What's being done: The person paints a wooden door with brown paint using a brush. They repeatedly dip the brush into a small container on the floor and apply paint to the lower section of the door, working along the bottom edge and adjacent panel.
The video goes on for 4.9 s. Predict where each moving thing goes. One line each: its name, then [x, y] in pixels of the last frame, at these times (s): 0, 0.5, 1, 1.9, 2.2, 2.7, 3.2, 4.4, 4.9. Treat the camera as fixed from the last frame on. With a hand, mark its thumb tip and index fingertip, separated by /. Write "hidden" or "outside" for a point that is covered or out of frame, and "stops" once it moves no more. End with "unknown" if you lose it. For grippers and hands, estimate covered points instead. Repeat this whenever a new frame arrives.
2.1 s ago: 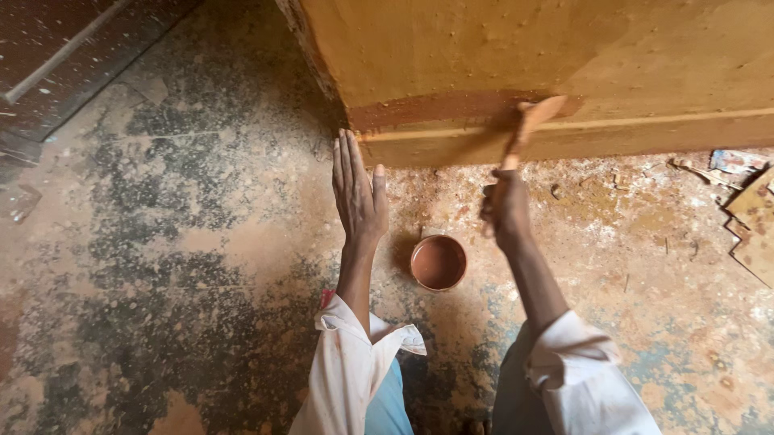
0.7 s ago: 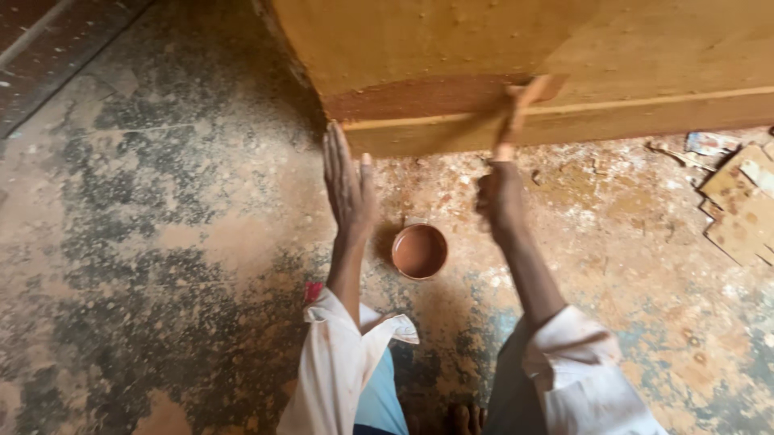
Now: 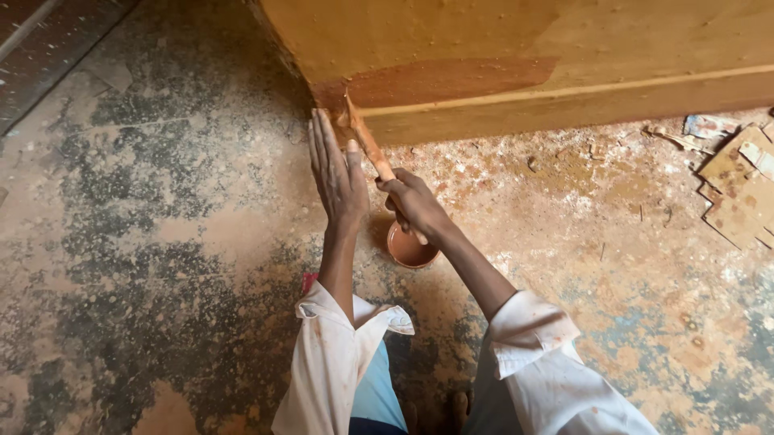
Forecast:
wide paintbrush: [373, 151] [460, 131] [500, 132] [398, 145] [464, 137] [503, 130] [427, 135] [502, 128] [375, 151]
left hand: [349, 142]/[318, 112] [350, 143]/[316, 111] [464, 250]/[469, 254] [491, 291]/[488, 301] [478, 274]/[464, 278] [358, 142]/[326, 111] [347, 136]/[315, 108] [344, 138]/[311, 107] [339, 142]/[309, 110]
right hand: [382, 184]/[380, 189] [453, 152]/[438, 153] [489, 153]/[473, 156] [401, 168]/[395, 173] [462, 155]/[448, 159] [490, 153]/[475, 146] [425, 159]/[420, 165] [485, 150]/[472, 145] [384, 185]/[382, 189]

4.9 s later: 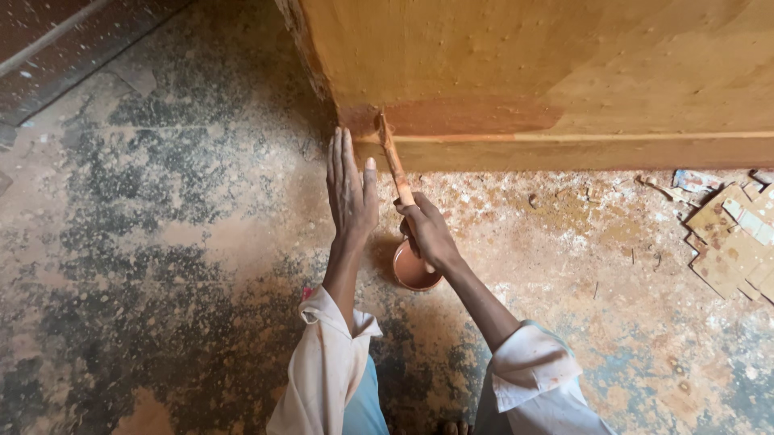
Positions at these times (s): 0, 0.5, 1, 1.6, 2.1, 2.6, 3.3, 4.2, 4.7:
wide paintbrush: [398, 175] [478, 169] [457, 166] [459, 162] [480, 158] [406, 165] [466, 155] [506, 165] [452, 157]
left hand: [367, 163]/[342, 131] [374, 160]/[347, 128] [372, 159]/[347, 129] [374, 159]/[349, 128] [372, 160]/[346, 129] [362, 162]/[335, 132] [366, 163]/[341, 131] [373, 160]/[348, 130] [383, 148]/[357, 115]
right hand: [404, 207]/[400, 211] [469, 187]/[459, 187] [451, 185]/[441, 186] [451, 181]/[442, 178] [462, 178]/[456, 174] [409, 191]/[398, 181] [457, 176]/[448, 174] [492, 180]/[482, 173] [445, 176]/[433, 179]

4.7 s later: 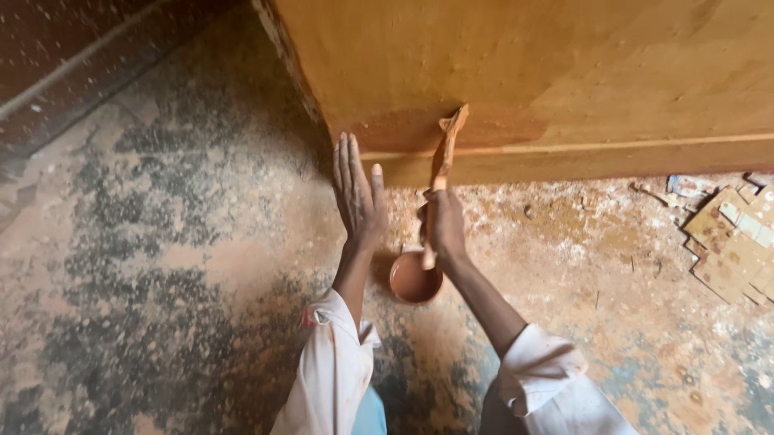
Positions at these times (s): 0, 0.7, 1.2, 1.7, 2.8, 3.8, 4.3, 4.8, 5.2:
wide paintbrush: [441, 175] [390, 175] [519, 170] [463, 165] [556, 189] [545, 182] [433, 140] [367, 182] [362, 185]
left hand: [374, 168]/[348, 138] [335, 168]/[301, 145] [356, 177]/[325, 149] [337, 177]/[306, 149] [355, 178]/[327, 154] [344, 178]/[314, 150] [346, 180]/[321, 148] [339, 185]/[318, 152] [322, 186]/[294, 152]
right hand: [436, 193]/[425, 197] [389, 203]/[388, 205] [500, 191]/[495, 192] [447, 181]/[445, 181] [543, 195]/[535, 198] [536, 187]/[523, 194] [415, 178]/[448, 154] [355, 208]/[373, 205] [350, 203]/[365, 208]

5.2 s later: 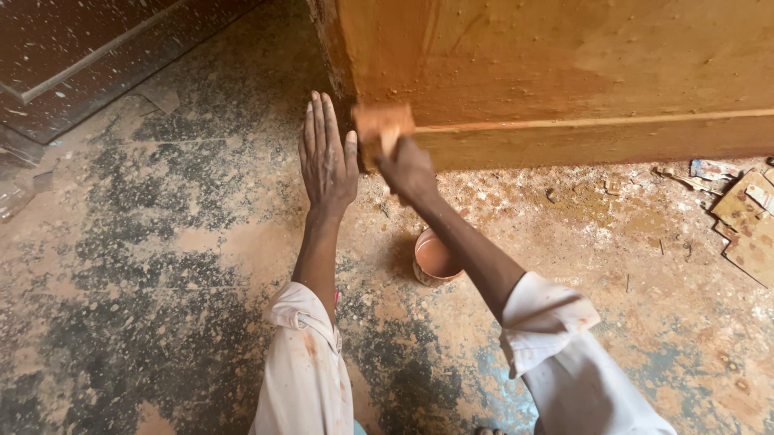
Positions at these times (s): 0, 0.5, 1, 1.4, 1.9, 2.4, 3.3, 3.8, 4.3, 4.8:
wide paintbrush: [388, 137] [371, 76] [403, 161] [590, 146] [491, 112] [481, 112] [417, 139] [571, 118] [517, 124] [491, 131]
left hand: [349, 133]/[321, 98] [339, 132]/[310, 102] [359, 134]/[333, 102] [375, 135]/[350, 103] [375, 130]/[348, 99] [354, 134]/[324, 104] [375, 134]/[349, 103] [370, 140]/[347, 105] stops
right hand: [377, 155]/[390, 162] [370, 119]/[394, 86] [407, 180]/[421, 169] [579, 157]/[585, 162] [478, 122]/[464, 136] [480, 124]/[469, 139] [425, 158]/[422, 168] [565, 129]/[549, 138] [502, 139]/[496, 150] [492, 140]/[482, 156]

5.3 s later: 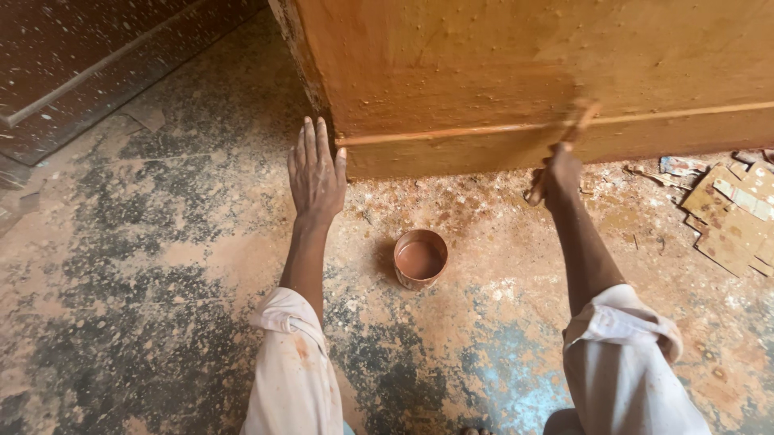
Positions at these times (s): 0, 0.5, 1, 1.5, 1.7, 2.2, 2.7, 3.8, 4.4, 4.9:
wide paintbrush: [567, 143] [393, 158] [569, 148] [434, 157] [394, 164] [499, 143] [510, 142] [478, 124] [474, 113] [405, 146]
left hand: [342, 151]/[318, 120] [349, 152]/[326, 119] [350, 154]/[324, 123] [350, 153]/[323, 122] [348, 153]/[322, 122] [345, 156]/[318, 124] [342, 154]/[313, 123] [341, 138]/[309, 107] [375, 149]/[346, 121] [348, 147]/[321, 123]
right hand: [561, 146]/[550, 151] [400, 174]/[402, 186] [566, 149]/[551, 156] [434, 168]/[429, 183] [400, 178]/[398, 190] [491, 163]/[505, 165] [493, 163]/[525, 143] [466, 152]/[463, 144] [459, 125]/[452, 132] [411, 155]/[409, 179]

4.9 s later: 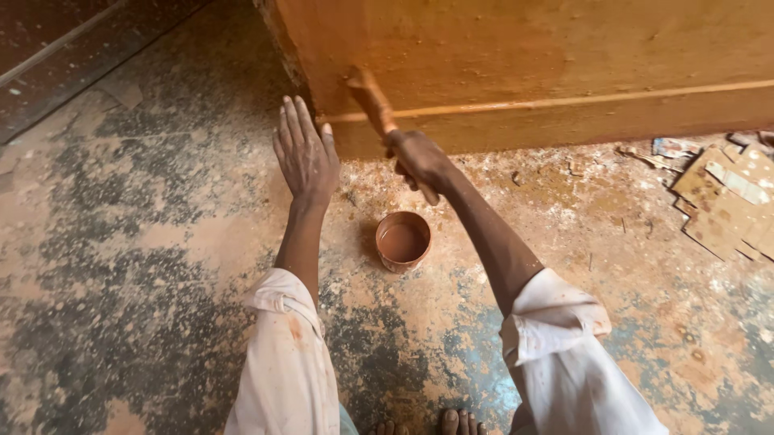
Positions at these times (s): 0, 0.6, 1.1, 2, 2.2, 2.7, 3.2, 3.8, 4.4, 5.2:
wide paintbrush: [386, 123] [539, 136] [341, 142] [509, 107] [394, 121] [424, 99] [536, 125] [380, 125] [568, 114] [490, 93]
left hand: [326, 124]/[297, 97] [329, 130]/[302, 104] [296, 118]/[266, 97] [304, 123]/[274, 93] [302, 124]/[270, 95] [282, 127]/[246, 102] [312, 124]/[281, 93] [301, 127]/[267, 97] [319, 122]/[288, 90] [322, 119]/[293, 87]
right hand: [391, 133]/[390, 159] [528, 138]/[523, 155] [350, 162]/[366, 159] [497, 119]/[493, 123] [383, 140]/[387, 146] [421, 109]/[415, 122] [523, 125]/[518, 132] [375, 137]/[385, 136] [558, 114]/[548, 127] [480, 98]/[478, 109]

